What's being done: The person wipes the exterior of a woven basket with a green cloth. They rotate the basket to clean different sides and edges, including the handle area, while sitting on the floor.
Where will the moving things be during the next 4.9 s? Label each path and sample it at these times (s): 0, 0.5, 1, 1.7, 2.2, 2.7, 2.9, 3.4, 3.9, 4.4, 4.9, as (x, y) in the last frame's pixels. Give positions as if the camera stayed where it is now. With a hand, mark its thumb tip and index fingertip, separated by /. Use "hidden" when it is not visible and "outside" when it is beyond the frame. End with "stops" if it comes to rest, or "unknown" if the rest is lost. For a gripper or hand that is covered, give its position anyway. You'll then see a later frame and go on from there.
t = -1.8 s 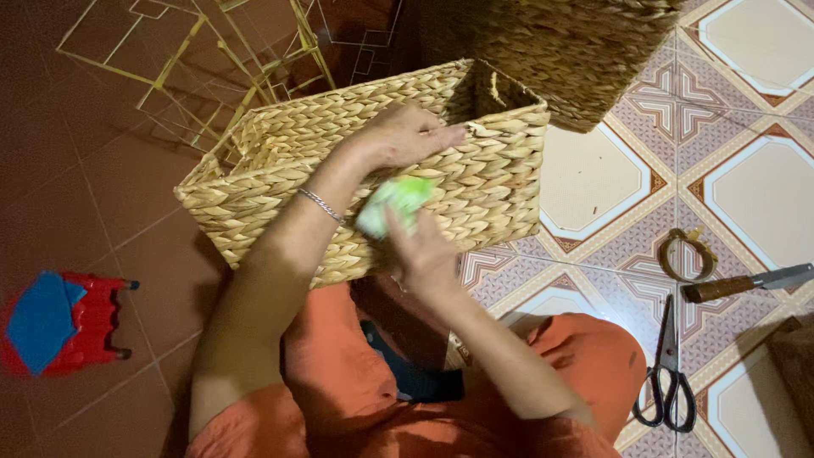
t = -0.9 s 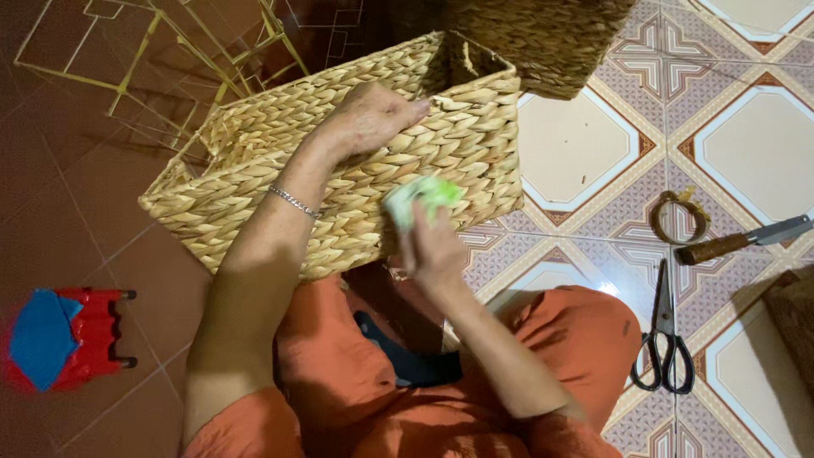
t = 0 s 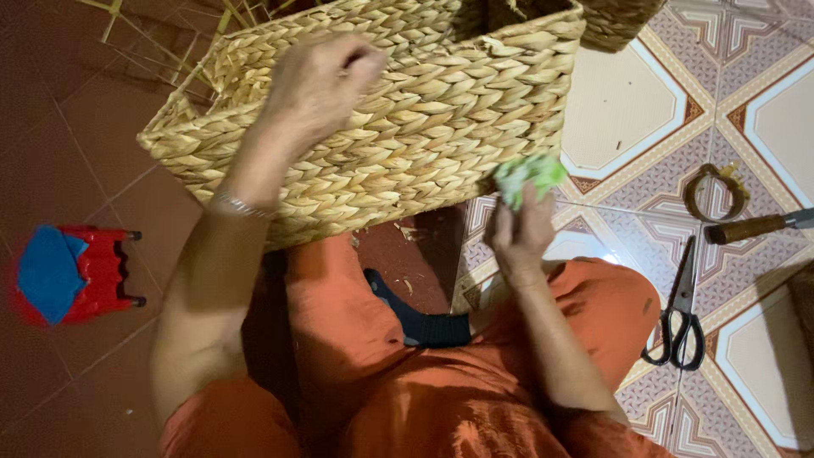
light woven rectangular basket: (375, 108) (369, 121) (368, 144) (375, 133) (374, 130) (369, 130) (372, 126) (371, 131) (376, 130) (376, 117) (354, 121)
green cloth: (528, 178) (512, 203) (578, 191) (574, 191) (576, 190) (571, 187) (570, 188) (572, 188) (570, 191) (572, 193) (546, 114)
left hand: (375, 60)/(373, 68) (347, 197)/(348, 195) (397, 225)/(399, 219) (493, 193)/(485, 191) (507, 190)/(489, 183) (390, 229)/(408, 213) (373, 230)/(372, 216) (391, 218)/(379, 215) (390, 211)/(379, 213) (393, 209)/(383, 209) (207, 208)/(128, 198)
right hand: (507, 205)/(527, 180) (505, 233)/(521, 209) (585, 191)/(591, 177) (581, 190)/(585, 176) (582, 188)/(589, 173) (576, 184)/(580, 172) (576, 185)/(581, 170) (577, 186)/(579, 171) (575, 187)/(579, 173) (576, 189)/(583, 175) (520, 146)/(546, 115)

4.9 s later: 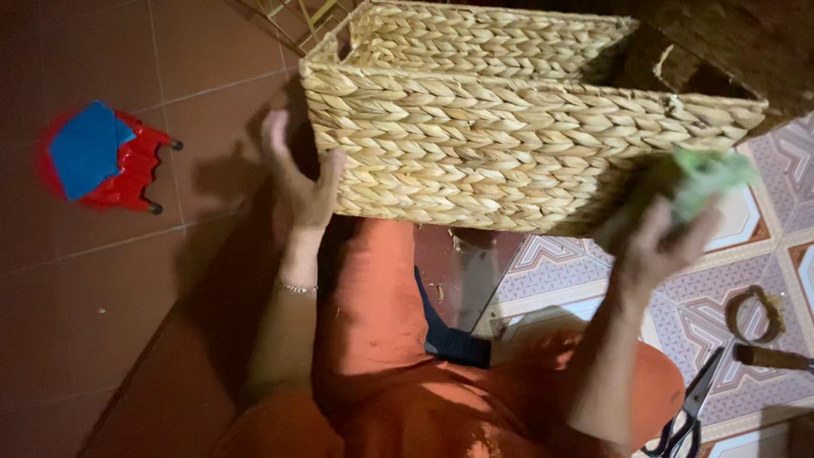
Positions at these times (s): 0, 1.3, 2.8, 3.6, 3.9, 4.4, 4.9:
light woven rectangular basket: (515, 121) (510, 122) (511, 110) (508, 119) (506, 118) (507, 112) (514, 99)
green cloth: (697, 179) (498, 142) (581, 191) (498, 212) (664, 217) (591, 170) (812, 125)
left hand: (339, 150)/(280, 114) (324, 145)/(338, 134) (339, 153)/(346, 144) (340, 158)/(348, 137) (339, 159)/(345, 136) (337, 153)/(343, 134) (352, 150)/(353, 128)
right hand: (654, 199)/(696, 180) (467, 176)/(491, 150) (582, 214)/(586, 190) (489, 240)/(501, 208) (657, 240)/(682, 218) (558, 199)/(593, 174) (754, 147)/(792, 130)

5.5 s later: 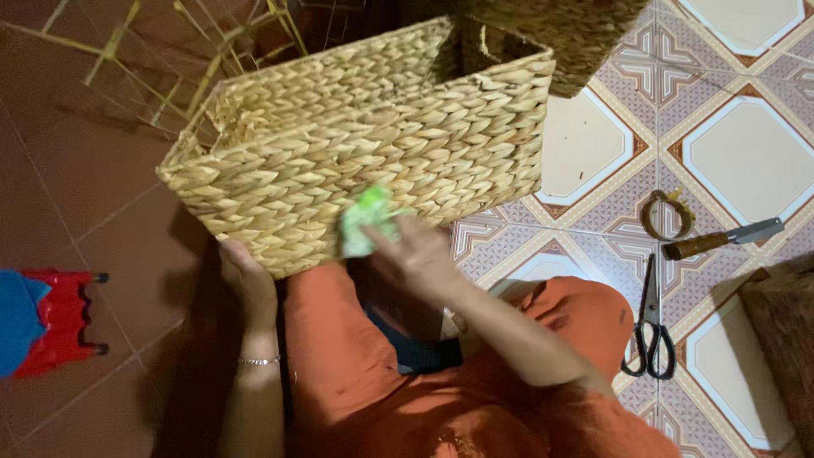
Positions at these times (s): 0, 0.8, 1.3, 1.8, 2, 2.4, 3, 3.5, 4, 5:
green cloth: (368, 221) (427, 199) (479, 125) (221, 201) (212, 246) (353, 226) (473, 203) (360, 247) (548, 182) (578, 191)
left hand: (228, 241)/(232, 220) (220, 243)/(244, 224) (239, 249)/(257, 233) (236, 250)/(244, 229) (234, 252)/(246, 231) (237, 252)/(248, 230) (236, 253)/(253, 234) (226, 259)/(247, 241) (226, 259)/(242, 242) (219, 256)/(232, 226)
right hand: (381, 258)/(366, 226) (408, 227)/(422, 199) (458, 161)/(474, 137) (255, 244)/(202, 199) (259, 265)/(201, 250) (377, 251)/(349, 236) (470, 233)/(466, 226) (389, 262)/(350, 251) (543, 206)/(543, 193) (573, 197)/(579, 180)

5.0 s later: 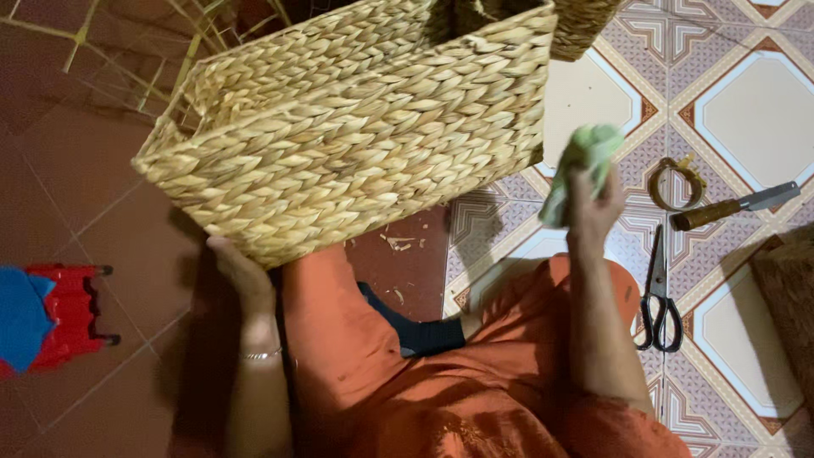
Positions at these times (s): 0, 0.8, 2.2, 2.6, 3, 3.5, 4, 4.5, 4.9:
light woven rectangular basket: (362, 127) (406, 101) (386, 137) stops
green cloth: (581, 167) (608, 85) (415, 204) (512, 152) (509, 148) stops
left hand: (213, 242)/(227, 212) (217, 194)/(229, 170) (277, 137)/(280, 162) (269, 121)/(268, 86) (312, 143)/(322, 49) (315, 147)/(330, 61) (315, 140)/(328, 74) (326, 150)/(333, 68) (333, 147)/(335, 75)
right hand: (576, 173)/(583, 155) (598, 101)/(594, 70) (425, 233)/(411, 211) (502, 175)/(507, 154) (503, 175)/(507, 148) (500, 173)/(504, 153) (499, 171)/(505, 149) (498, 174)/(503, 153) (501, 176)/(506, 147)

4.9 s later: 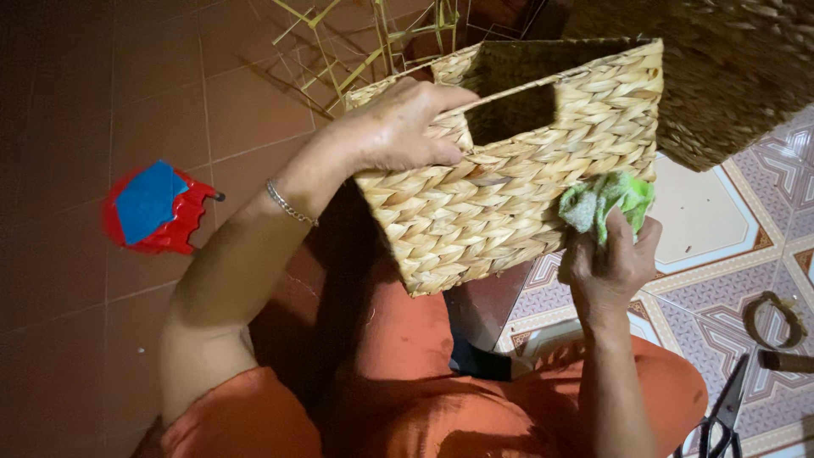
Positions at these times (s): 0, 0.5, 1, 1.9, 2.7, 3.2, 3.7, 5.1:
light woven rectangular basket: (509, 159) (516, 147) (507, 147) (502, 156) (504, 162) (510, 164) (492, 159) (486, 157)
green cloth: (607, 204) (410, 254) (646, 183) (541, 223) (661, 234) (661, 228) (502, 242) (626, 163)
left hand: (457, 154)/(479, 100) (457, 141)/(444, 129) (450, 138)/(446, 125) (440, 114)/(419, 129) (424, 130)/(417, 132) (445, 132)/(426, 131) (431, 125)/(427, 127) (421, 137)/(410, 147)
right hand: (591, 229)/(607, 203) (421, 308)/(410, 259) (630, 213)/(644, 187) (530, 235)/(532, 222) (665, 232)/(676, 219) (650, 237)/(669, 216) (499, 274)/(500, 247) (597, 193)/(607, 169)

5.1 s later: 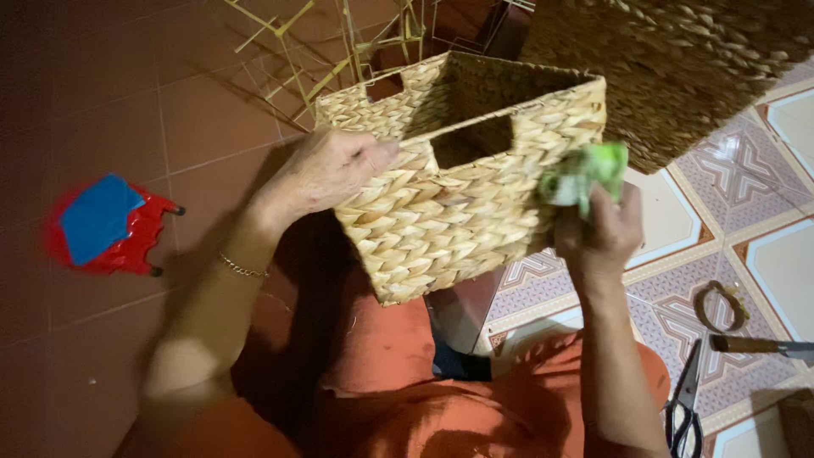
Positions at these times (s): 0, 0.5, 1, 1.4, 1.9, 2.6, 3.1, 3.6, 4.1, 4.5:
light woven rectangular basket: (460, 172) (465, 170) (462, 168) (463, 175) (467, 173) (453, 185) (452, 186) (452, 178) (456, 182) (474, 180)
green cloth: (586, 174) (581, 187) (580, 149) (442, 233) (641, 176) (612, 211) (622, 205) (444, 246) (622, 231) (608, 237)
left hand: (398, 154)/(386, 164) (423, 180)/(442, 141) (428, 173)/(444, 130) (413, 175)/(400, 164) (420, 169)/(405, 155) (562, 140)/(536, 127) (563, 139)/(545, 139) (551, 144)/(543, 141) (552, 144)/(544, 139) (559, 145)/(576, 97)
right hand: (563, 203)/(570, 181) (575, 214)/(581, 188) (544, 174)/(575, 152) (441, 273)/(436, 236) (611, 195)/(626, 183) (606, 219)/(617, 200) (612, 214)/(621, 195) (446, 278)/(445, 250) (615, 235)/(623, 219) (599, 243)/(613, 224)

